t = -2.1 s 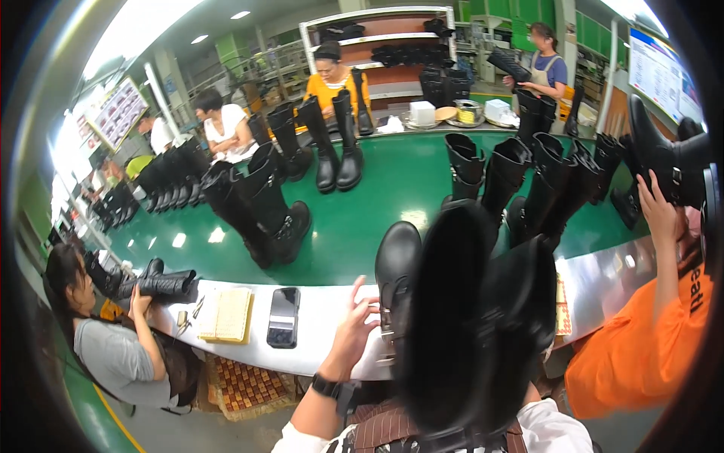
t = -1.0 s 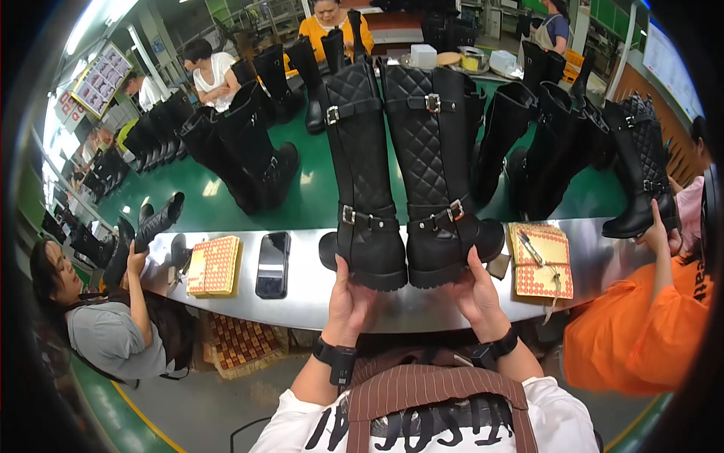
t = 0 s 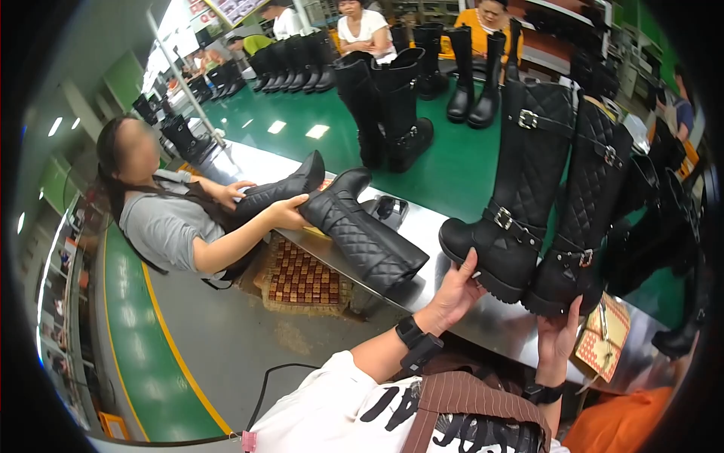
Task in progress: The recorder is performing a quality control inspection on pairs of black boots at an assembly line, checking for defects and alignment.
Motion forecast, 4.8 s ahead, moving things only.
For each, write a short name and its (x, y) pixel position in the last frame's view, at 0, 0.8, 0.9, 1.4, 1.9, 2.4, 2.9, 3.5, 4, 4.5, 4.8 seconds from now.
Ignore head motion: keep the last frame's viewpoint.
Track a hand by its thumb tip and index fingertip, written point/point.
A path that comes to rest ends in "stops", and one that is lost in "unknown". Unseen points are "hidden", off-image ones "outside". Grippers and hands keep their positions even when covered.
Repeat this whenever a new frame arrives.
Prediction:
black quilted buckle boot: (520, 193) (525, 199) (526, 202) (547, 218) (547, 214) (549, 219) (513, 204) (529, 189) (528, 188) (515, 192) (501, 179)
black quilted buckle boot: (583, 210) (596, 216) (598, 228) hidden hidden hidden (571, 238) (585, 221) (586, 221) (578, 232) (563, 218)
left hand: (471, 251)/(480, 243) (481, 254)/(490, 247) (484, 256)/(492, 249) (492, 262)/(492, 254) (491, 260)/(490, 251) (486, 262)/(490, 259) (467, 258)/(482, 257) (476, 245)/(493, 246) (474, 249)/(490, 244) (466, 262)/(479, 250) (457, 254)/(479, 249)
right hand: (580, 300)/(568, 284) (579, 301)/(568, 282) (580, 303)/(568, 285) (582, 308)/(570, 287) (580, 308)/(569, 288) (575, 312)/(567, 292) (559, 309)/(551, 294) (586, 303)/(575, 294) (580, 308)/(574, 297) (568, 316)/(568, 298) (569, 308)/(563, 285)

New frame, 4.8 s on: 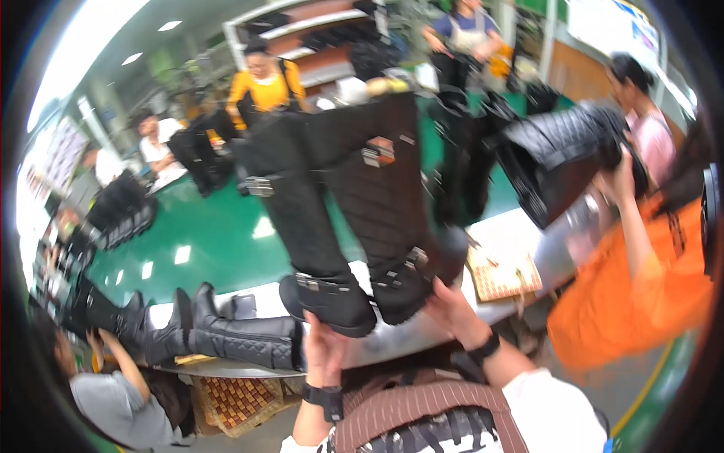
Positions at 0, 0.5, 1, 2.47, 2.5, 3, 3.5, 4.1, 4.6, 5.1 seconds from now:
black quilted buckle boot: (300, 226) (360, 264) (259, 273) (275, 264) (275, 264) (277, 264) (281, 265) (333, 264) (337, 268) (352, 269)
black quilted buckle boot: (385, 210) (421, 244) (348, 255) (378, 250) (378, 250) (378, 250) (378, 250) (378, 250) (378, 250) (383, 254)
small red round sticker: hidden hidden hidden hidden hidden hidden hidden (338, 248) (303, 235) (285, 101)
left hand: (304, 311)/(323, 291) (324, 300)/(351, 291) (316, 313)/(346, 303) (316, 315)/(342, 304) (316, 315)/(341, 304) (311, 313)/(343, 304) (311, 316)/(342, 308) (315, 310)/(344, 294) (315, 314)/(342, 297) (317, 316)/(345, 299)
right hand: (435, 278)/(418, 264) (409, 309)/(406, 285) (390, 317)/(384, 280) (506, 286)/(509, 282) (505, 286)/(509, 282) (506, 287)/(509, 281) (506, 288)/(510, 283) (343, 242)/(347, 217) (320, 219)/(322, 169) (385, 302)/(338, 205)

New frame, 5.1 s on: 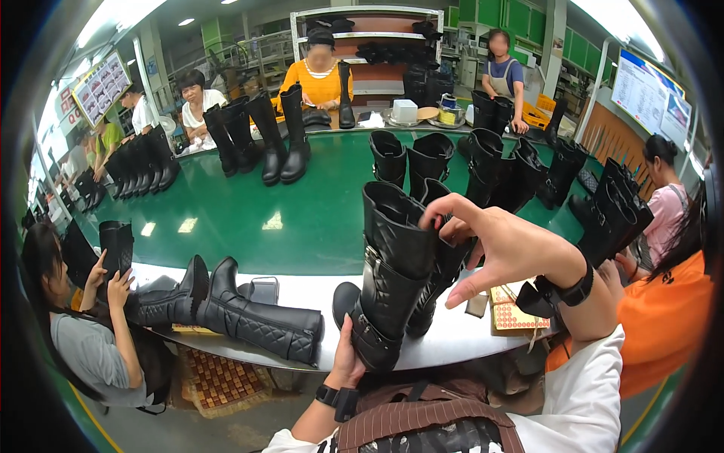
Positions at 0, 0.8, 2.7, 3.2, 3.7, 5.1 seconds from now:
black quilted buckle boot: (390, 277) (318, 101) hidden hidden hidden hidden
black quilted buckle boot: (439, 266) (343, 129) hidden hidden hidden hidden
black quilted zippered boot: (260, 319) (260, 319) (261, 324) (361, 322) (457, 307) (507, 310)
black quilted zippered boot: (167, 304) (167, 304) (168, 304) (179, 271) (319, 283) (405, 310)
small red round sticker: (420, 106) outside hidden hidden hidden hidden
left hand: (347, 315)/(375, 305) (352, 310)/(374, 305) (188, 307)/(187, 305) (190, 295)/(187, 284) (343, 301)/(317, 299) (427, 323)/(429, 316)
right hand: (453, 304)/(428, 211) (376, 24)/(382, 21) (284, 324)/(291, 320) (377, 306)/(376, 291) (507, 269)/(506, 253) (495, 321)/(480, 332)

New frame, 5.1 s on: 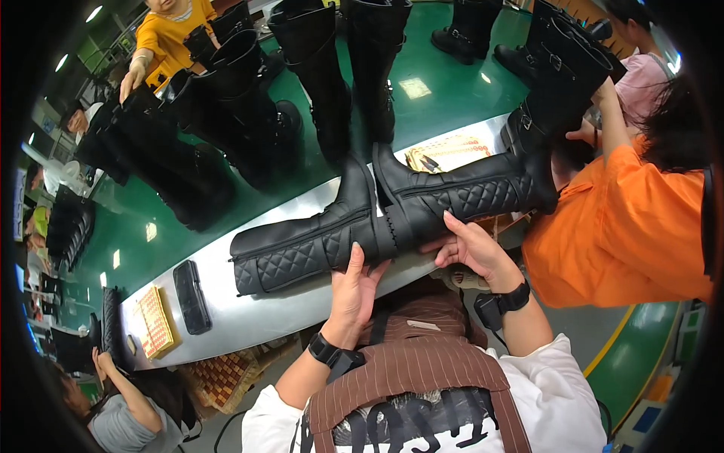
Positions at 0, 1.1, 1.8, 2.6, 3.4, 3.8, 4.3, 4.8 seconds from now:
black quilted zippered boot: (458, 198) (452, 190) (452, 197) (452, 197) (464, 194) (472, 185) (419, 189) (401, 195)
black quilted zippered boot: (308, 247) (306, 247) (309, 244) (309, 246) (312, 241) (307, 233) (260, 272) (266, 277)
left hand: (355, 245)/(359, 232) (355, 248)/(360, 235) (361, 249)/(361, 235) (361, 250)/(359, 234) (361, 249)/(361, 233) (355, 248)/(364, 231) (315, 268)/(320, 250) (313, 269)/(316, 255)
right hand: (445, 217)/(432, 234) (399, 234)/(405, 197) (429, 258)/(420, 261) (427, 253)/(423, 255) (444, 220)/(428, 228) (456, 224)/(439, 221) (402, 228)/(389, 227) (374, 274)/(368, 263)

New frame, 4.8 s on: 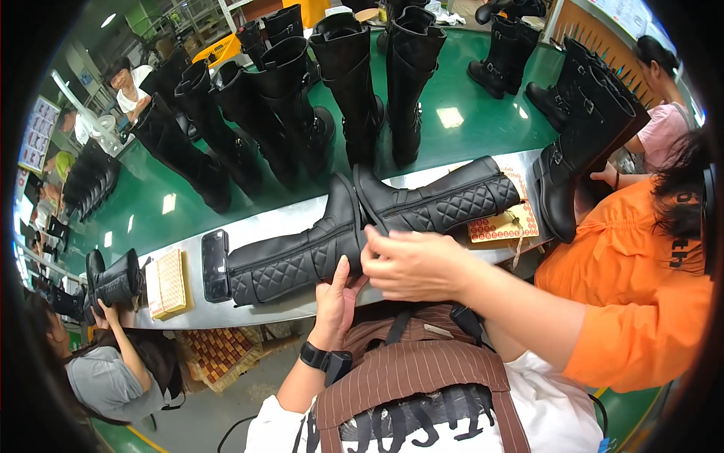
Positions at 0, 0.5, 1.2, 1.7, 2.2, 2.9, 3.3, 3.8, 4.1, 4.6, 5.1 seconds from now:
black quilted zippered boot: (436, 206) (432, 203) (428, 209) (432, 206) (434, 202) (419, 207) stops
black quilted zippered boot: (296, 260) (298, 260) (295, 261) (297, 257) (288, 261) (280, 260) (277, 260) (287, 263) stops
small red round sticker: hidden hidden hidden hidden hidden hidden hidden hidden hidden (519, 194) (372, 219)
left hand: (343, 260)/(347, 249) (343, 262)/(348, 249) (341, 260)/(351, 251) (342, 261)/(350, 250) (333, 266)/(339, 254) (319, 266)/(325, 257) (318, 266)/(328, 256) (330, 266)/(331, 254) (326, 265)/(332, 257) (332, 265)/(330, 253) (334, 264)/(331, 251)
right hand: (399, 275)/(395, 264) (390, 272)/(382, 268) (417, 235)/(410, 254) (417, 237)/(408, 254) (409, 238)/(401, 244) (437, 250)/(436, 258) (530, 216)/(531, 210) (534, 214)/(534, 207) (532, 215)/(533, 210) (517, 198)/(521, 199) (377, 216)/(385, 212)

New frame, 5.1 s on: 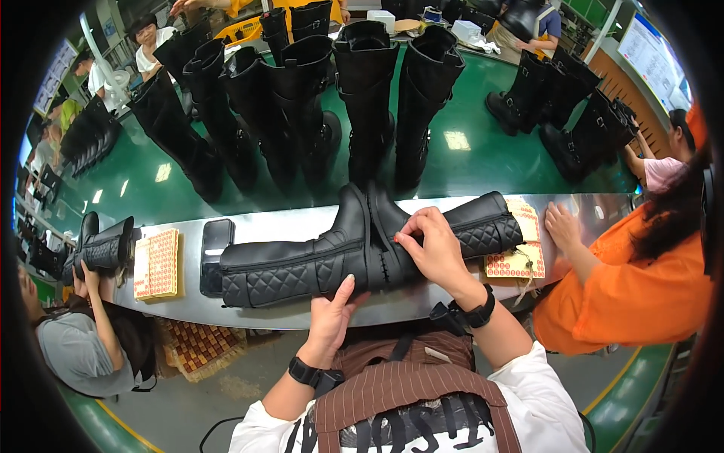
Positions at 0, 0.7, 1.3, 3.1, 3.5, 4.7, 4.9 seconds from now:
black quilted zippered boot: (452, 232) (443, 238) (391, 203) (435, 21) (452, 24) stops
black quilted zippered boot: (296, 268) (296, 267) (333, 230) (415, 37) (430, 20) stops
pair of tall black boots: (285, 116) (285, 116) (285, 116) (285, 116) (285, 116) (256, 116) (258, 113)
pair of tall black boots: (394, 108) (394, 108) (394, 108) (394, 108) (394, 108) (516, 81) (509, 108)
left hand: (351, 279)/(346, 263) (349, 278)/(346, 264) (362, 307)/(327, 271) (316, 220)/(318, 220) (310, 214)/(312, 213) (289, 129)/(258, 128) (273, 130)/(253, 131)
right hand: (402, 238)/(410, 234) (471, 263)/(461, 265) (391, 274)/(412, 218) (452, 36)/(457, 35) (465, 152)/(470, 145) (508, 88)/(526, 104) (494, 130)/(512, 133)

